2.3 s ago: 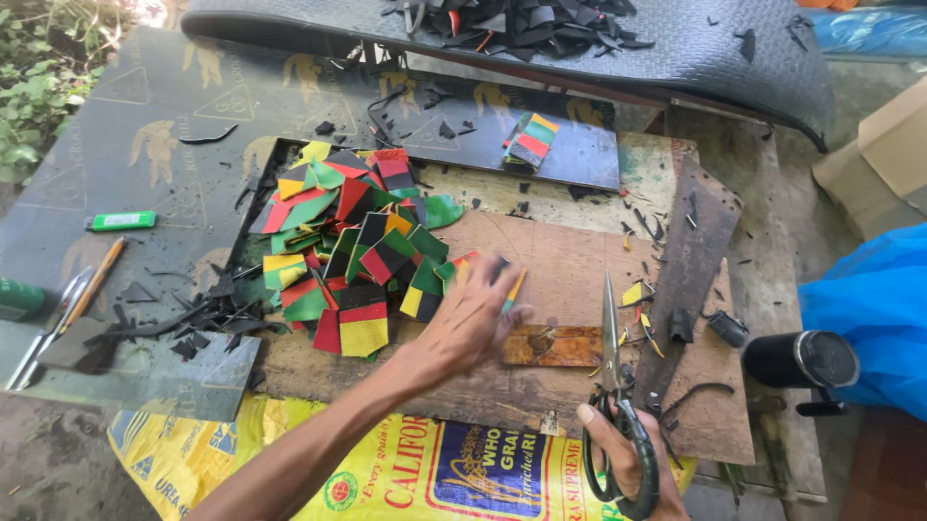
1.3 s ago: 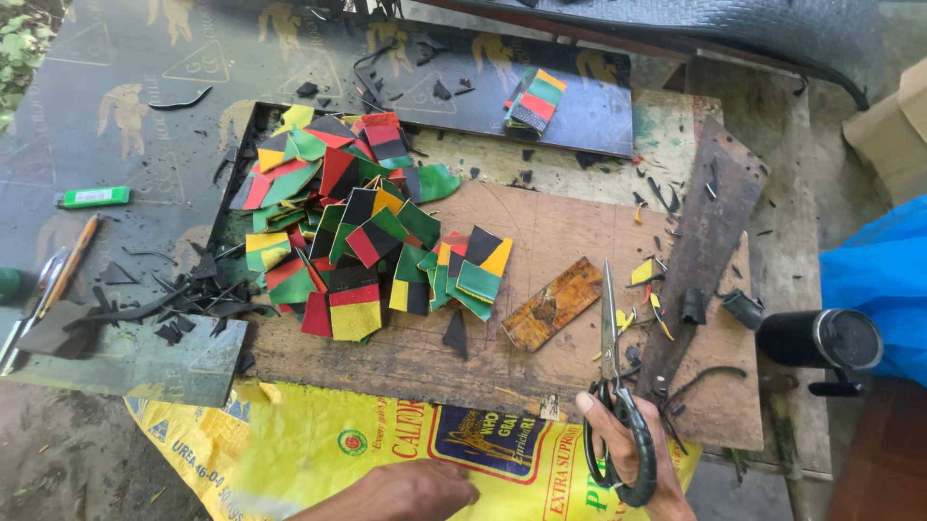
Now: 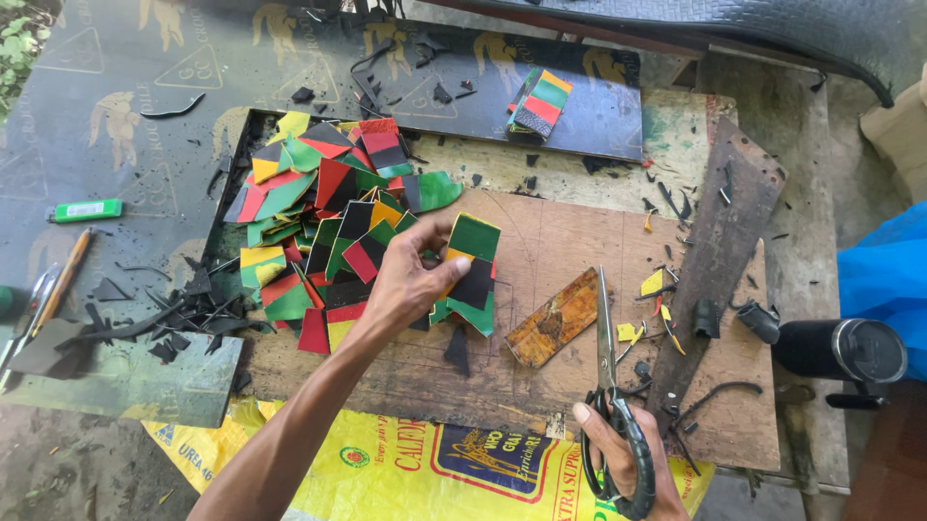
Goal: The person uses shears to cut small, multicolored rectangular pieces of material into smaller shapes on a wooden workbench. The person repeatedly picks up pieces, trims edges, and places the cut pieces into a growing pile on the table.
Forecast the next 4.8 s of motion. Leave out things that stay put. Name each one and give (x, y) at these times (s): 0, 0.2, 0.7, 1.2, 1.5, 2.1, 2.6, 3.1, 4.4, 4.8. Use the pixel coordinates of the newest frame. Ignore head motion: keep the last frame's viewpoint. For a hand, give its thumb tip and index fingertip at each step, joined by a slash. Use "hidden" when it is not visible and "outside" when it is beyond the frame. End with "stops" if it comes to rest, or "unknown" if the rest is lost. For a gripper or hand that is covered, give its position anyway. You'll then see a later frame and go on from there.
large black-handled shears: (607, 391) (608, 387) (613, 390) (641, 388) (677, 371) (654, 379) (585, 390) (598, 383) (608, 382) (608, 381)
green, yellow and black rectangular piece: (471, 260) (517, 262) (536, 273) stops
pointed green, black and red piece: hidden hidden (460, 268) (572, 277) (609, 307) (580, 272) (566, 245) (583, 261) (594, 271) (595, 274)
left hand: (466, 265)/(463, 238) (497, 260)/(497, 245) (458, 292)/(466, 260) (576, 303)/(560, 251) (609, 332)/(603, 295) (597, 302)/(597, 254) (585, 281)/(582, 222) (598, 302)/(598, 240) (608, 305)/(608, 251) (610, 306)/(612, 252)
right hand: (580, 408)/(589, 429) (580, 407)/(591, 428) (585, 412)/(593, 434) (604, 405)/(603, 415) (637, 382)/(627, 385) (611, 395)/(609, 397) (542, 426)/(557, 403) (548, 410)/(570, 396) (580, 417)/(580, 419) (580, 419)/(583, 424)

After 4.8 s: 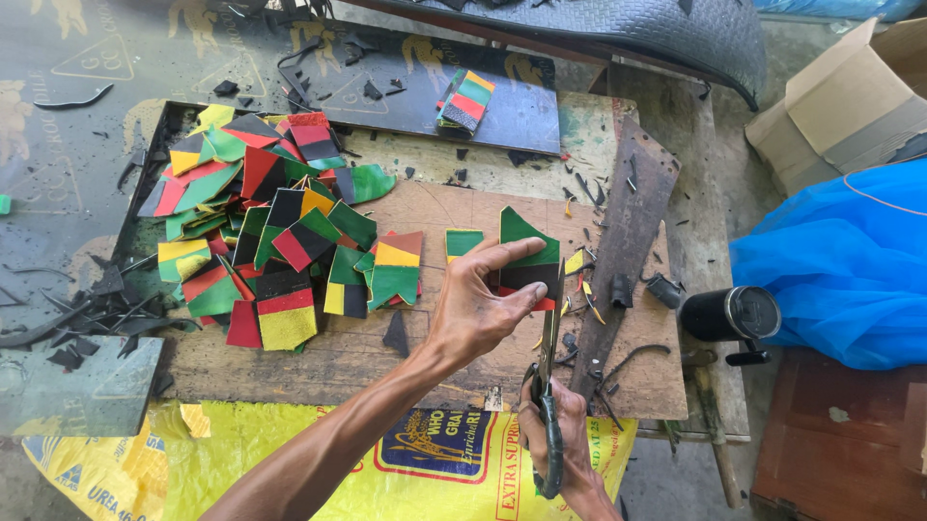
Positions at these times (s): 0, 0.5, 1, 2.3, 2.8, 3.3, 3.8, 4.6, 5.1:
large black-handled shears: (546, 365) (548, 366) (544, 372) (555, 370) (562, 375) (575, 372) (569, 366) (544, 371) (542, 372)
pointed green, black and red piece: (529, 262) (533, 264) (534, 270) (549, 291) (569, 294) (542, 277) (463, 246) stops
brown, yellow and green piece: (397, 269) (397, 269) (397, 269) (397, 269) (397, 269) (397, 269) (403, 260) (413, 246) (431, 242)
left hand: (543, 289)/(542, 240) (546, 292)/(545, 244) (548, 287)/(548, 250) (560, 310)/(562, 262) (579, 314)/(583, 270) (543, 287)/(535, 222) (412, 216)/(400, 180) (402, 242)/(401, 224) (437, 251)/(410, 213)
right hand: (523, 403)/(526, 407) (524, 401)/(526, 411) (521, 398)/(522, 416) (531, 391)/(527, 401) (536, 388)/(535, 411) (551, 383)/(544, 407) (544, 377)/(543, 407) (519, 384)/(523, 404) (510, 392)/(514, 406)

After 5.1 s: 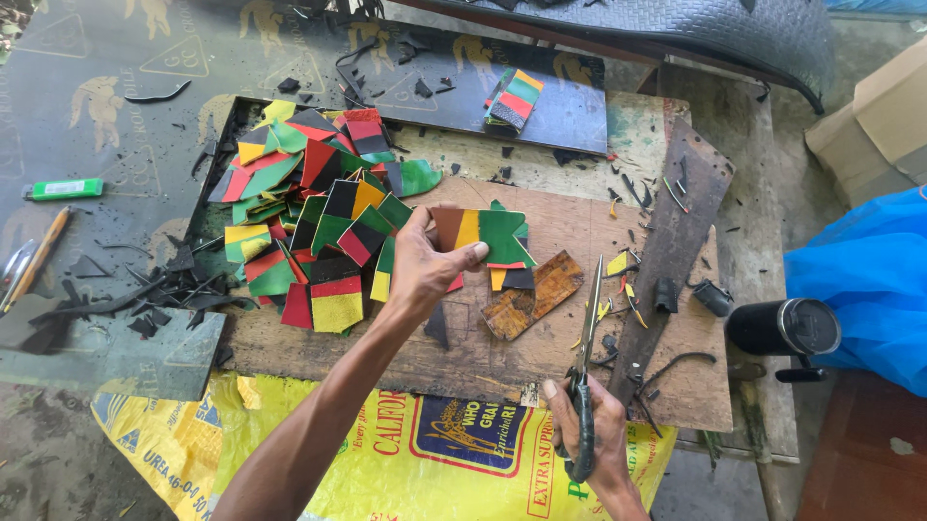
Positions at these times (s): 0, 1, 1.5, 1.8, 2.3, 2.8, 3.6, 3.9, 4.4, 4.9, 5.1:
large black-handled shears: (582, 370) (597, 363) (609, 379) (608, 394) (581, 432) (583, 432) (568, 432) stops
brown, yellow and green piece: (478, 237) (504, 250) (468, 367) (482, 296) (527, 325) stops
mottled orange-brown rectangular template: (533, 294) (533, 294) (548, 356) (553, 336) stops
left hand: (483, 246)/(458, 209) (501, 259)/(490, 217) (488, 330)/(494, 312) (476, 286)/(474, 274) (501, 332)/(515, 310) (504, 333)/(518, 309) (498, 318)/(515, 307) (507, 316)/(514, 300) (510, 324)/(515, 286) (517, 315)/(504, 304) (517, 314)/(506, 303)
right hand: (550, 388)/(552, 402) (559, 387)/(562, 394) (572, 392)/(576, 403) (573, 410)/(575, 421) (555, 451)/(571, 474) (559, 453)/(574, 477) (547, 451)/(567, 479) stops

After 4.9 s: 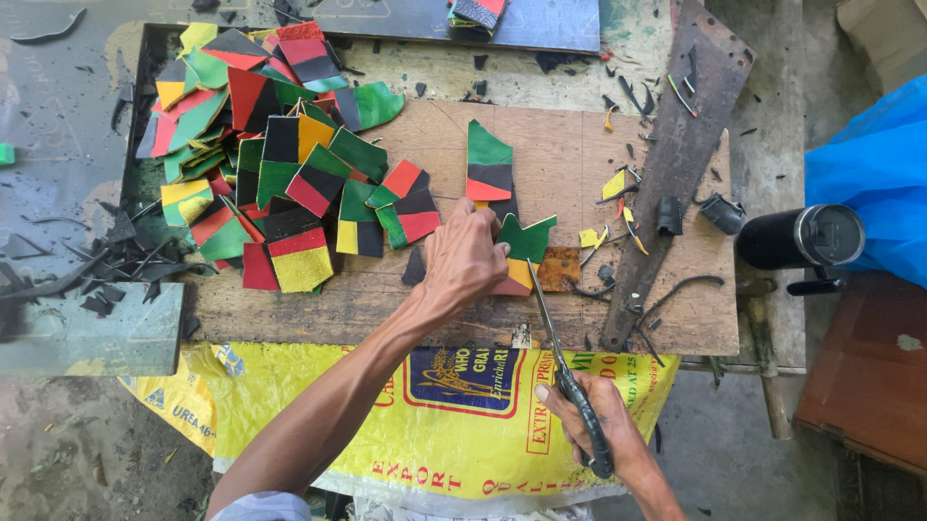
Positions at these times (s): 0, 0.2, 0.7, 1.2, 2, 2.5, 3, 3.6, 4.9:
large black-handled shears: (561, 368) (560, 366) (642, 274) (662, 270) (561, 347) (569, 340) (569, 342) (573, 343) (584, 346)
brown, yellow and green piece: (519, 259) (518, 259) (536, 294) (558, 262) (541, 228) (552, 234) (552, 242) (554, 248) (569, 273)
left hand: (505, 250)/(491, 239) (505, 250)/(492, 238) (525, 277)/(530, 251) (545, 303)/(540, 278) (544, 246)/(543, 211) (553, 255)/(553, 218) (555, 263)/(554, 222) (558, 268)/(559, 228) (575, 296)/(579, 257)
right hand: (539, 390)/(566, 415) (539, 391)/(567, 413) (598, 297)/(601, 305) (605, 286)/(607, 298) (517, 378)/(541, 356) (527, 366)/(549, 360) (538, 364)/(549, 369) (548, 372)/(554, 380) (558, 370)/(560, 379)

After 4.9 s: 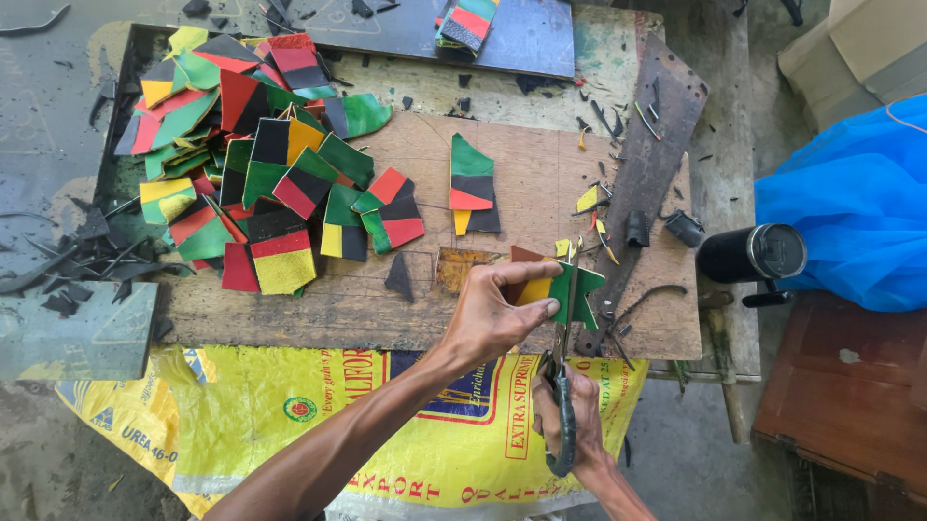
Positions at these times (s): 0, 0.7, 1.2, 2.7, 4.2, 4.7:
large black-handled shears: (561, 356) (576, 348) (566, 357) (566, 361) (537, 371) (534, 369)
pointed green, black and red piece: (471, 174) (471, 174) (471, 174) (476, 174) (482, 265) (482, 262)
brown, yellow and green piece: (547, 285) (538, 292) (499, 283) (528, 165) stops
left hand: (554, 306)/(557, 269) (550, 302)/(553, 271) (489, 263)/(489, 251) (478, 164)/(461, 136) (440, 233)/(444, 208) (471, 260)/(458, 237)
right hand: (537, 380)/(538, 389) (546, 359)/(546, 393) (548, 374)/(555, 400) (546, 381)/(558, 405) (519, 393)/(549, 418) (518, 390)/(551, 420)

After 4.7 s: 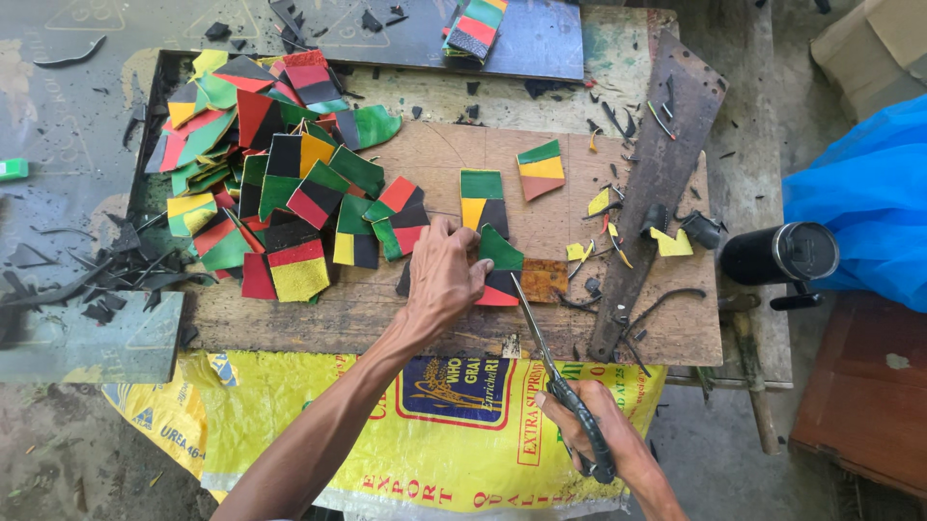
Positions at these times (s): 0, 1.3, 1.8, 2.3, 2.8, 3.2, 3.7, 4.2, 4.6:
left hand: (488, 266)/(475, 243) (496, 251)/(499, 214) (484, 244)/(490, 211) (492, 240)/(496, 216) (494, 247)/(491, 230) (493, 272)/(504, 235) (493, 275)/(506, 235) (488, 252)/(489, 243) (497, 259)/(490, 253)

